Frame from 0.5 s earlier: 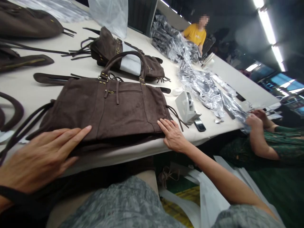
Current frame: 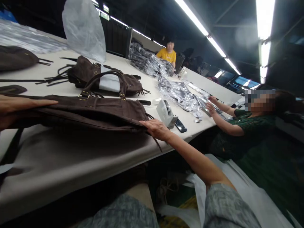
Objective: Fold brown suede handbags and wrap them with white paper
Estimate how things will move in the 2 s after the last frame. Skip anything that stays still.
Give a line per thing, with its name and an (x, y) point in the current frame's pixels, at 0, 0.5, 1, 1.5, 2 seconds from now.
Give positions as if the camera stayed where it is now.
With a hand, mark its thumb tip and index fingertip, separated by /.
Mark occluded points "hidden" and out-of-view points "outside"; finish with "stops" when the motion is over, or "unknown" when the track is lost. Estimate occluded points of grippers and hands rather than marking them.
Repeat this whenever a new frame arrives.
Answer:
brown suede handbag: (93, 113) (95, 125) (95, 125) (93, 129) (86, 132)
right hand: (147, 127)/(140, 119) (147, 138)/(137, 133) (131, 144)/(128, 132) (80, 142)/(66, 140) (81, 142)/(66, 140)

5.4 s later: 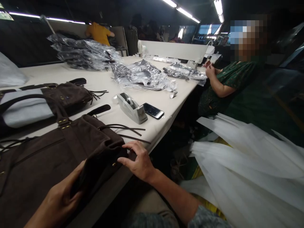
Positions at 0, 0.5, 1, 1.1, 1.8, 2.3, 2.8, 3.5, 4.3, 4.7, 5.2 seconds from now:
brown suede handbag: (50, 166) (43, 168) (30, 176) (24, 180) outside (11, 202) (25, 191) (20, 196) outside outside (8, 212)
right hand: (118, 159)/(123, 148) (119, 158)/(115, 163) (121, 170)/(99, 168) (122, 170)/(98, 169) (63, 142)/(75, 132) (91, 127)/(97, 122) (88, 132)/(89, 119) (115, 172)/(108, 158) (102, 206)/(84, 198) (108, 181)/(81, 190) (125, 147)/(96, 156)

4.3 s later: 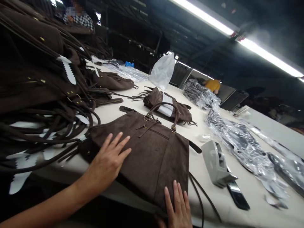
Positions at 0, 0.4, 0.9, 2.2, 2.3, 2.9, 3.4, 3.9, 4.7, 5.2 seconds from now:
brown suede handbag: (145, 158) (145, 156) (150, 151) (144, 150) (145, 151) (141, 157) (138, 159) (136, 159) (133, 155) (138, 158)
left hand: (124, 154)/(131, 146) (99, 137)/(117, 136) (107, 161)/(121, 157) (151, 160)/(156, 154) (148, 166)/(157, 158) (144, 185)/(155, 168) (137, 184)/(140, 179) (103, 156)/(102, 152) (102, 154)/(108, 156) unknown
right hand: (161, 207)/(167, 189) (181, 200)/(172, 184) (201, 189)/(185, 171) (185, 205)/(172, 193) (185, 205)/(173, 194) (173, 168)/(162, 157) (121, 142)/(115, 131) (113, 136)/(99, 131) (119, 126)/(122, 135) (126, 131)/(124, 136)

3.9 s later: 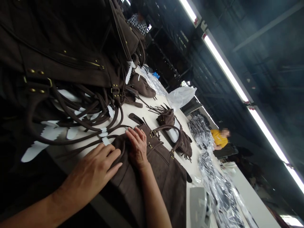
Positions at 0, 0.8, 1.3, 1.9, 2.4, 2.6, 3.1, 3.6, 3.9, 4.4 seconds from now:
brown suede handbag: (147, 181) (146, 174) (143, 177) (142, 179) (141, 181) (140, 178) (140, 184) (140, 180) stops
left hand: (119, 161)/(119, 156) (123, 160)/(122, 162) unknown
right hand: (132, 143)/(125, 134) (140, 137)/(139, 146) (141, 142)/(138, 147) (138, 142)/(132, 146) (148, 141)/(143, 141) (144, 137)/(149, 137) (150, 137)/(151, 136) (149, 131)/(152, 135) stops

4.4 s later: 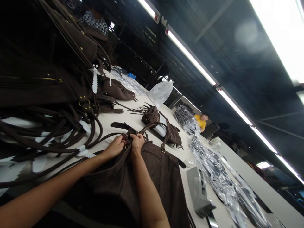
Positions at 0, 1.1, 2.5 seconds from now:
brown suede handbag: (134, 184) (130, 181) (142, 182)
left hand: (130, 139)/(129, 139) (129, 131)/(125, 134) (108, 172)/(100, 177)
right hand: (132, 134)/(137, 137) (132, 137)/(134, 136) (121, 137)/(120, 136)

